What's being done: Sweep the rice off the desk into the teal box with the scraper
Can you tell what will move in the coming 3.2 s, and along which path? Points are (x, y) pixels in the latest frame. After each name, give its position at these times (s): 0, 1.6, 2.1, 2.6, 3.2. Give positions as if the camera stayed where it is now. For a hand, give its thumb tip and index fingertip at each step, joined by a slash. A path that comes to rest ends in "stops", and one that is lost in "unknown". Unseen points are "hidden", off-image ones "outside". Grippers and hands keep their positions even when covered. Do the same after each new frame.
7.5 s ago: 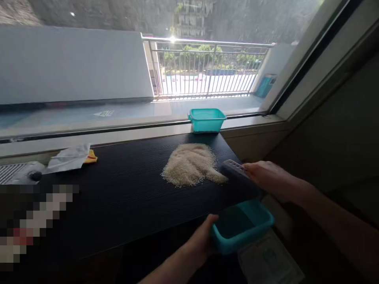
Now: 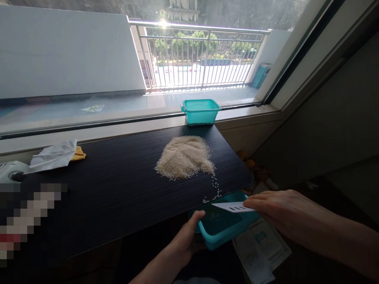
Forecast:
white slotted scraper: (235, 207) hidden hidden (230, 185) (223, 192)

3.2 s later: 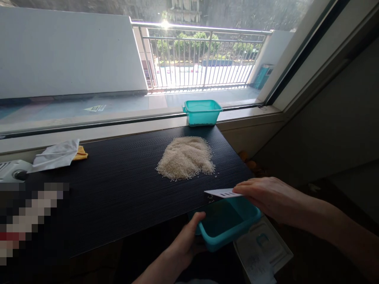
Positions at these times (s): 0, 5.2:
white slotted scraper: (225, 193) (211, 179)
right hand: (242, 196)/(243, 208) (226, 180)/(222, 188)

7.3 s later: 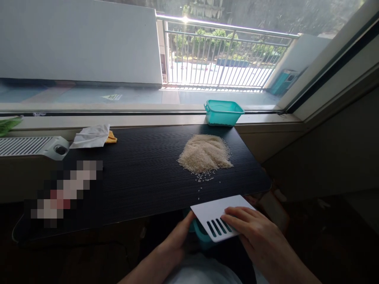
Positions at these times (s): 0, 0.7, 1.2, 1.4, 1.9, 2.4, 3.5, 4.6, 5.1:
teal plastic box: (216, 231) (219, 223) (221, 223) (221, 221) (217, 227) (233, 220) (244, 220) stops
white slotted scraper: (222, 217) (214, 182) (221, 198) (214, 182) (232, 213) (246, 167) (258, 184) (258, 210) (247, 163)
left hand: (196, 206)/(207, 218) (196, 211)/(201, 216) (198, 210)/(204, 216) (198, 210)/(203, 215) (198, 211)/(206, 218) (208, 207)/(213, 215) (217, 206)/(223, 214) (218, 206)/(223, 214) (216, 206)/(219, 214)
right hand: (243, 224)/(220, 217) (229, 183)/(216, 182) (237, 200)/(222, 199) (229, 183)/(216, 182) (254, 216)/(233, 211) (260, 167)/(249, 168) (277, 187)/(263, 189) (283, 212)/(267, 212) (257, 161)/(249, 166)

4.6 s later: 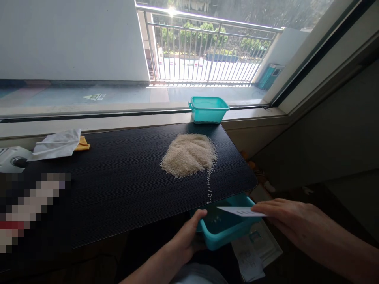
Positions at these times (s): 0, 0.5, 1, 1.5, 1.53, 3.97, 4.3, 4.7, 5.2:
white slotted scraper: (241, 211) (231, 161) (231, 191) (225, 184) (225, 185) (225, 177) (232, 208) (229, 176) (225, 190)
right hand: (266, 212)/(250, 214) (241, 159)/(234, 164) (248, 194)/(244, 204) (240, 182)/(232, 188) (241, 184)/(232, 189) (244, 179)/(232, 180) (258, 210)/(242, 214) (246, 176)/(234, 177) (248, 192)/(233, 193)

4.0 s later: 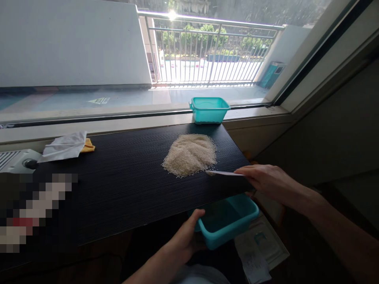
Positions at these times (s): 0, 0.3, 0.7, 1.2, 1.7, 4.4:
white slotted scraper: (226, 176) (234, 206) (231, 175) (226, 188) (233, 208) (235, 158)
right hand: (246, 178)/(234, 179) (260, 208)/(244, 212) (248, 175)/(236, 176) (250, 190)/(234, 192) (259, 204)/(240, 208) (248, 159)/(240, 158)

